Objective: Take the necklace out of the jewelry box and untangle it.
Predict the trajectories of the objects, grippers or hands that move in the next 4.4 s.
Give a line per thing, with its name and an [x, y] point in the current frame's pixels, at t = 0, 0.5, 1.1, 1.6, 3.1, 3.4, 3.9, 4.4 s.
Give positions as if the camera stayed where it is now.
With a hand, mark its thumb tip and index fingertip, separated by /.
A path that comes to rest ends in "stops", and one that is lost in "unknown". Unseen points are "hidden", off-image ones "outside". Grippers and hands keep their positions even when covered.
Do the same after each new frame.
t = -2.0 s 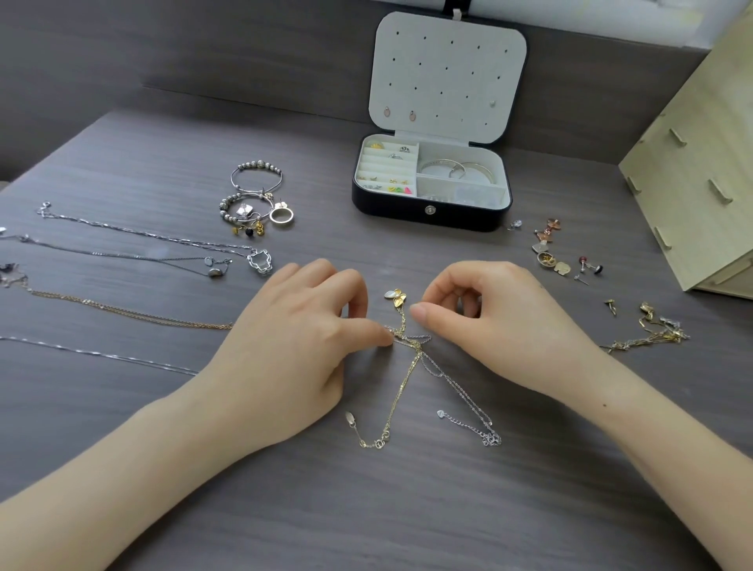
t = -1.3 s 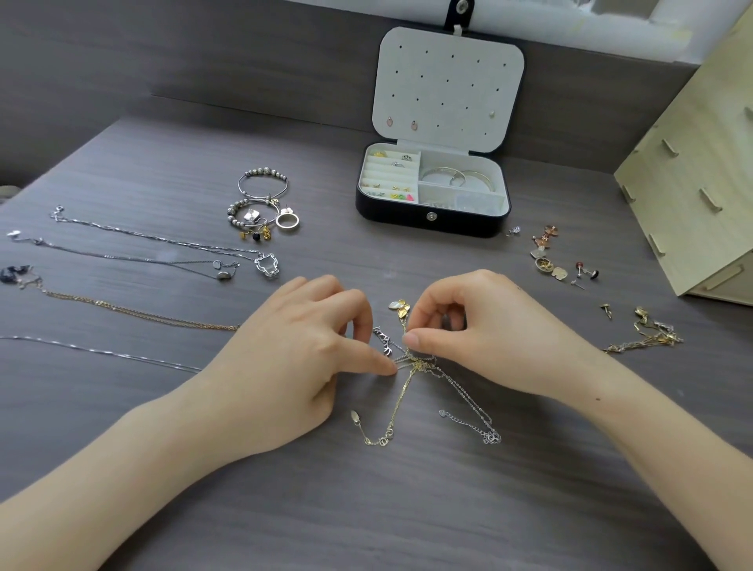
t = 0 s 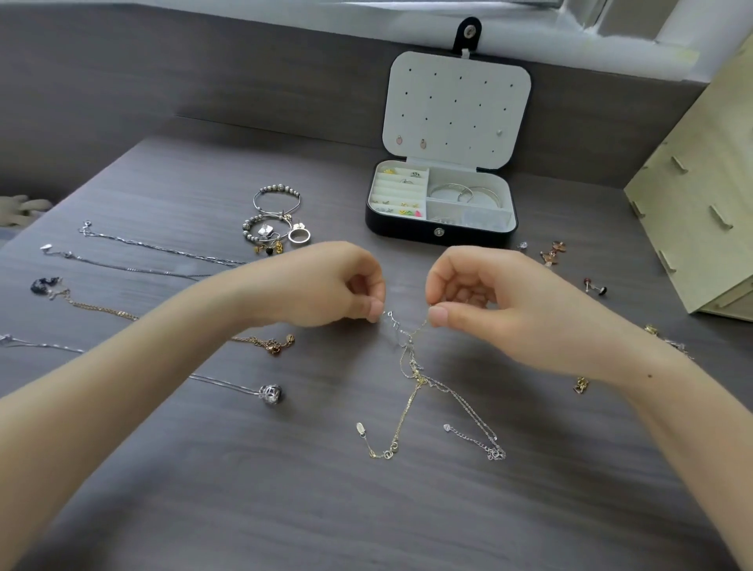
tangled gold and silver necklaces: [420, 378] [421, 370] [405, 350] stops
left hand: [381, 307]/[379, 311] [398, 275]/[405, 276] [350, 326]/[389, 333] [336, 326]/[401, 339] [342, 332]/[395, 335] [341, 328]/[401, 333] [344, 333]/[393, 335] [335, 329]/[387, 337]
right hand: [422, 314]/[425, 310] [403, 313]/[393, 313] [384, 290]/[369, 270] [408, 291]/[399, 288] [397, 348]/[409, 325] [403, 328]/[414, 327] [401, 327]/[413, 329] [408, 324]/[416, 328]

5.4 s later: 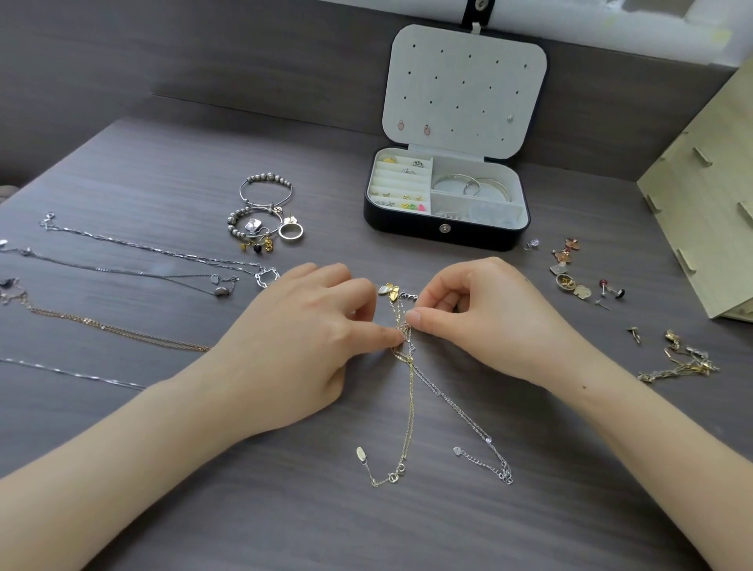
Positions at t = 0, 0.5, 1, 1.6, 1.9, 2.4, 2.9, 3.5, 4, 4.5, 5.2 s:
left hand: [337, 333]/[392, 339] [345, 330]/[395, 339] [331, 320]/[389, 332] [339, 328]/[383, 336] [337, 326]/[383, 334] [334, 328]/[390, 329] [331, 329]/[390, 339] [332, 326]/[380, 336] [338, 339]/[409, 351] [336, 328]/[406, 342] [340, 326]/[406, 348]
right hand: [398, 312]/[419, 321] [407, 325]/[415, 325] [431, 329]/[405, 333] [434, 334]/[404, 339] [446, 339]/[417, 347] [454, 341]/[421, 350] [457, 340]/[426, 353] [451, 338]/[431, 352] [411, 330]/[411, 331] [414, 321]/[416, 324] [429, 331]/[419, 324]

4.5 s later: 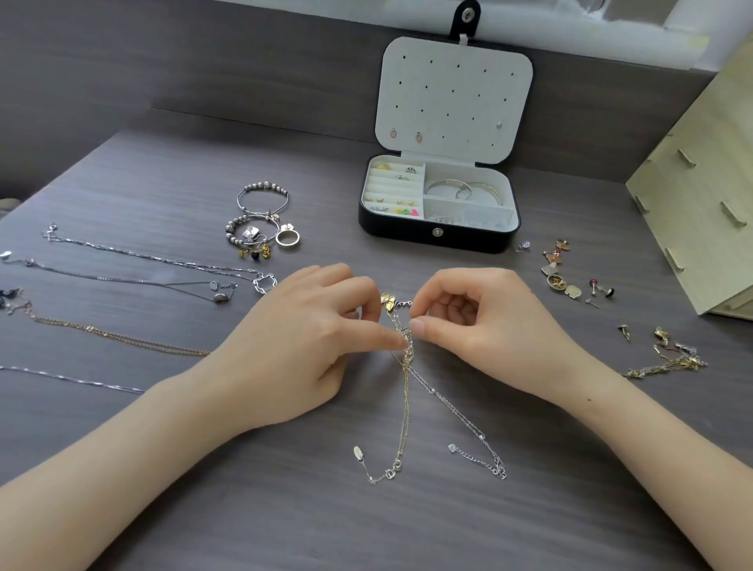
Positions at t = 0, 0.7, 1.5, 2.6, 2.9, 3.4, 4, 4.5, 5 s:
left hand: [332, 330]/[401, 343] [336, 329]/[401, 349] [409, 324]/[396, 334] [408, 330]/[409, 339] [405, 333]/[406, 338] [409, 326]/[405, 334] [400, 327]/[399, 335] [413, 322]/[405, 326] [406, 324]/[402, 330]
right hand: [408, 323]/[411, 325] [423, 332]/[413, 325] [434, 330]/[409, 339] [410, 333]/[414, 345] [417, 323]/[420, 337] [415, 321]/[418, 335] [417, 318]/[425, 333] [414, 313]/[419, 329] [414, 316]/[420, 330]

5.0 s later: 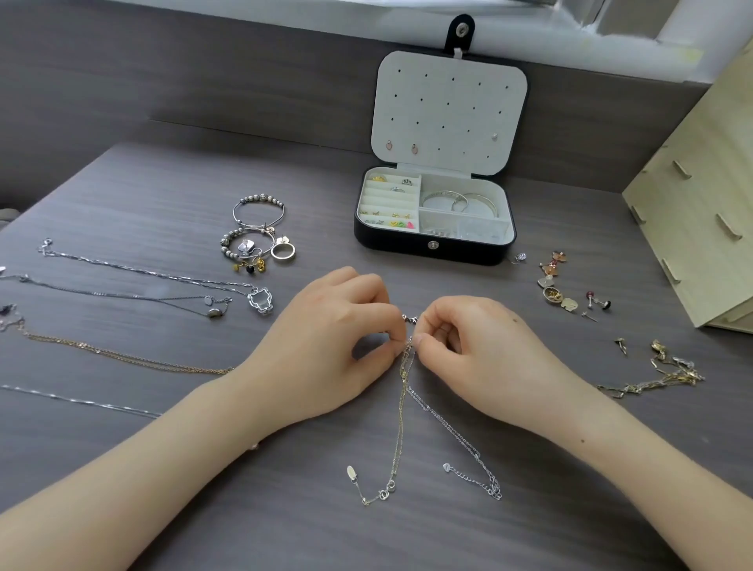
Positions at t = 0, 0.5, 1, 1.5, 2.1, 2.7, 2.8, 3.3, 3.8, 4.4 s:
tangled gold and silver necklaces: [405, 374] [406, 370] [409, 371] [409, 370] [412, 368] [418, 360] [419, 360] [417, 363] [415, 355] [401, 334]
left hand: [400, 339]/[397, 345] [401, 335]/[396, 339] [406, 334]/[403, 329] [406, 330]/[407, 337] [402, 323]/[398, 323] [386, 310]/[388, 307] [390, 309]/[392, 310] [391, 342]/[387, 347] [379, 313]/[376, 317] [373, 303]/[372, 308]
right hand: [409, 331]/[415, 345] [409, 335]/[405, 345] [419, 327]/[418, 338] [423, 331]/[423, 340] [423, 329]/[422, 339] [428, 323]/[428, 332] [430, 322]/[430, 331] [414, 350]/[419, 361] [390, 317]/[401, 316] [402, 262]/[394, 263]

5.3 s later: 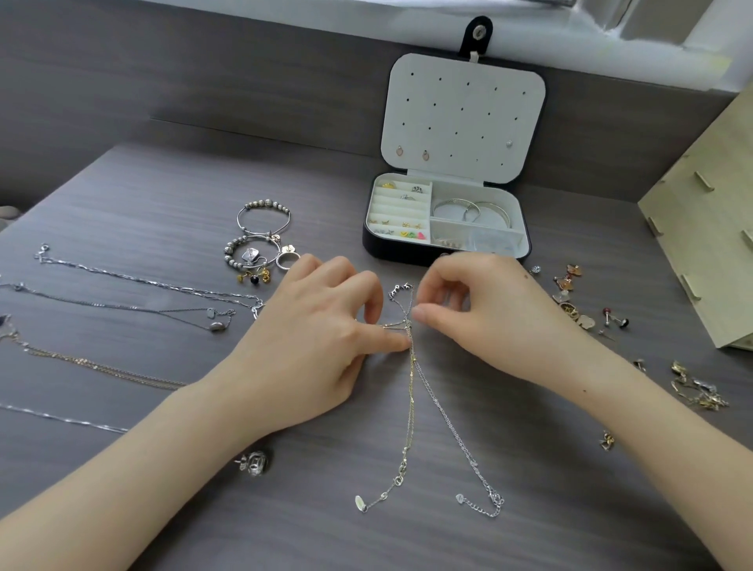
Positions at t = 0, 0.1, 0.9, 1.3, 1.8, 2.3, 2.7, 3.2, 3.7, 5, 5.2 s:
left hand: [371, 327]/[410, 339] [370, 329]/[412, 342] [341, 333]/[396, 341] [344, 342]/[402, 350] [344, 340]/[400, 355] [340, 337]/[397, 356] [338, 340]/[396, 360] [338, 342]/[394, 361] [340, 345]/[393, 361] [337, 332]/[396, 356] [338, 327]/[408, 336]
right hand: [411, 308]/[417, 311] [404, 328]/[421, 334] [410, 330]/[421, 335] [394, 335]/[415, 334] [407, 338]/[420, 333] [411, 340]/[415, 336] [405, 438]/[414, 440] [426, 317]/[430, 331] [426, 295]/[422, 307] [424, 344]/[424, 346] [424, 340]/[423, 344]

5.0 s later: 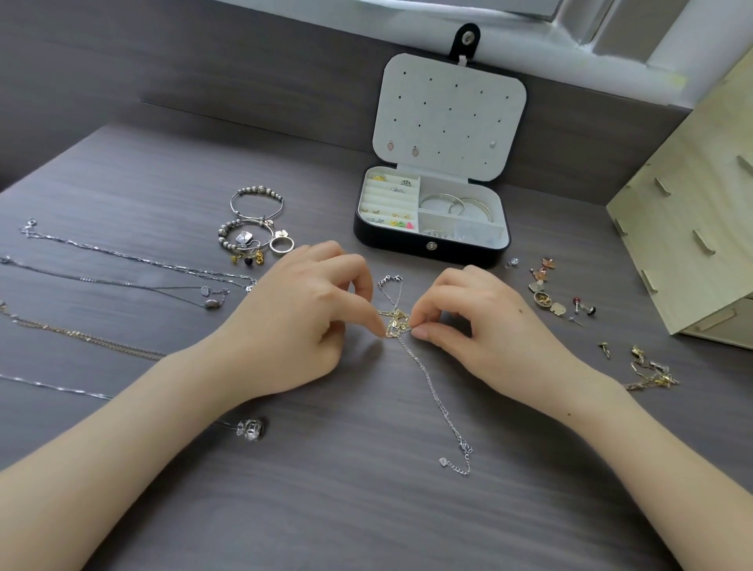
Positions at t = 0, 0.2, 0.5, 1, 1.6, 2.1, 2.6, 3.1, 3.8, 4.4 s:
tangled gold and silver necklaces: [398, 328] [398, 329] [399, 332] [404, 334] [406, 334] [402, 331] [420, 341] [432, 347] [430, 350] [425, 345]
left hand: [331, 309]/[385, 335] [332, 304]/[396, 317] [344, 313]/[398, 324] [350, 326]/[406, 328] [340, 320]/[412, 326] [345, 312]/[402, 314] [357, 315]/[397, 316] [352, 314]/[388, 312] [355, 328]/[407, 339] [355, 320]/[395, 330]
right hand: [412, 324]/[411, 327] [411, 321]/[410, 325] [412, 314]/[412, 322] [411, 301]/[410, 308] [417, 323]/[419, 325] [405, 312]/[408, 320] [461, 314]/[463, 328] [485, 367]/[494, 382] [446, 360]/[460, 370] [400, 317]/[431, 321]

